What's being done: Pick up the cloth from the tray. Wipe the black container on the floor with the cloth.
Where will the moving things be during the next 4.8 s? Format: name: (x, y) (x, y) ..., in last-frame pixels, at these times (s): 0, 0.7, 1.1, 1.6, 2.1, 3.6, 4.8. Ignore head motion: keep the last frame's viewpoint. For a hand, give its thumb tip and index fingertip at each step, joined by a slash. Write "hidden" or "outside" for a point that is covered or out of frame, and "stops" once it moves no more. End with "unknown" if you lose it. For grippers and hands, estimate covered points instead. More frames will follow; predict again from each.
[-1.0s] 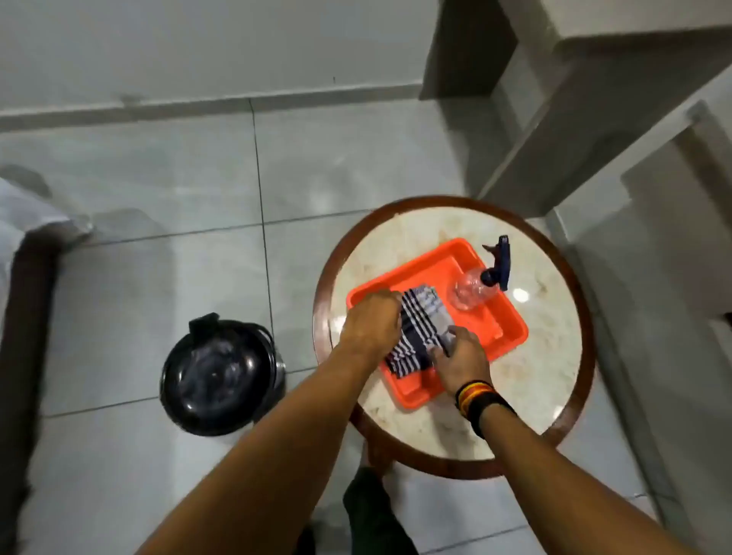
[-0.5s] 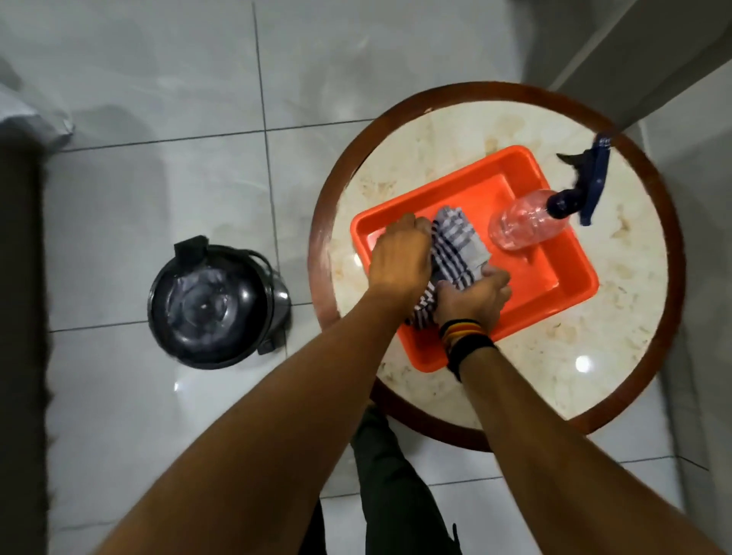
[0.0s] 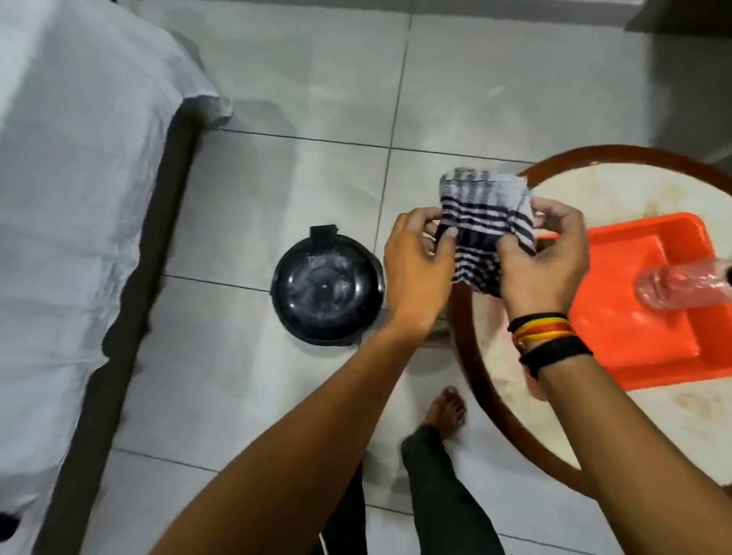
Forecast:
black and white striped cloth: (485, 229) (325, 282) (340, 275) (347, 265) (313, 251) (346, 291) (324, 246)
black round lidded bin: (328, 288) (328, 288) (328, 288) (328, 288) (328, 288) (326, 288) (322, 268)
left hand: (449, 230)/(441, 213) (332, 311)/(277, 282) (338, 324)/(282, 281) (341, 322)/(281, 281) (340, 320)/(280, 281) (273, 301)/(333, 236) (332, 313)/(274, 276)
right hand: (512, 242)/(532, 210) (320, 276)/(329, 246) (314, 270)/(329, 245) (331, 265)/(334, 240) (294, 262)/(290, 245) (342, 313)/(337, 290) (317, 261)/(309, 242)

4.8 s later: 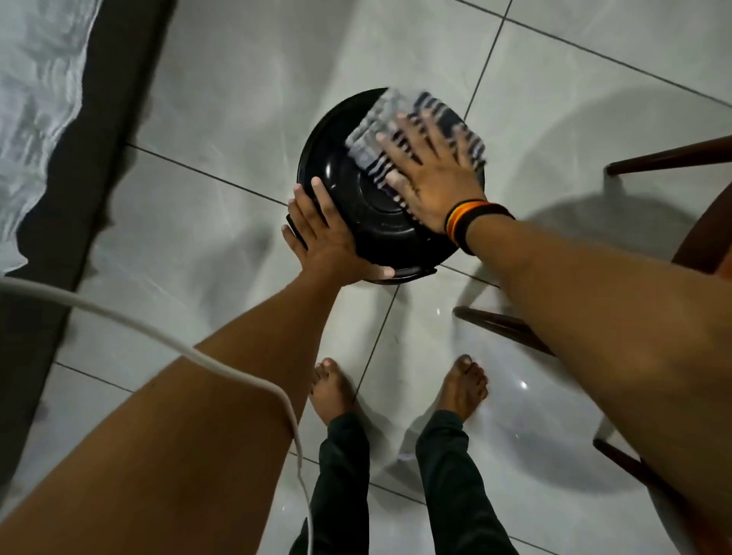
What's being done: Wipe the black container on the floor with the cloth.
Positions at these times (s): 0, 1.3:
black and white striped cloth: (412, 149) (393, 172)
black round lidded bin: (390, 187) (384, 166)
left hand: (399, 265)/(313, 183) (377, 191)/(337, 186)
right hand: (395, 172)/(385, 134) (419, 171)/(451, 126)

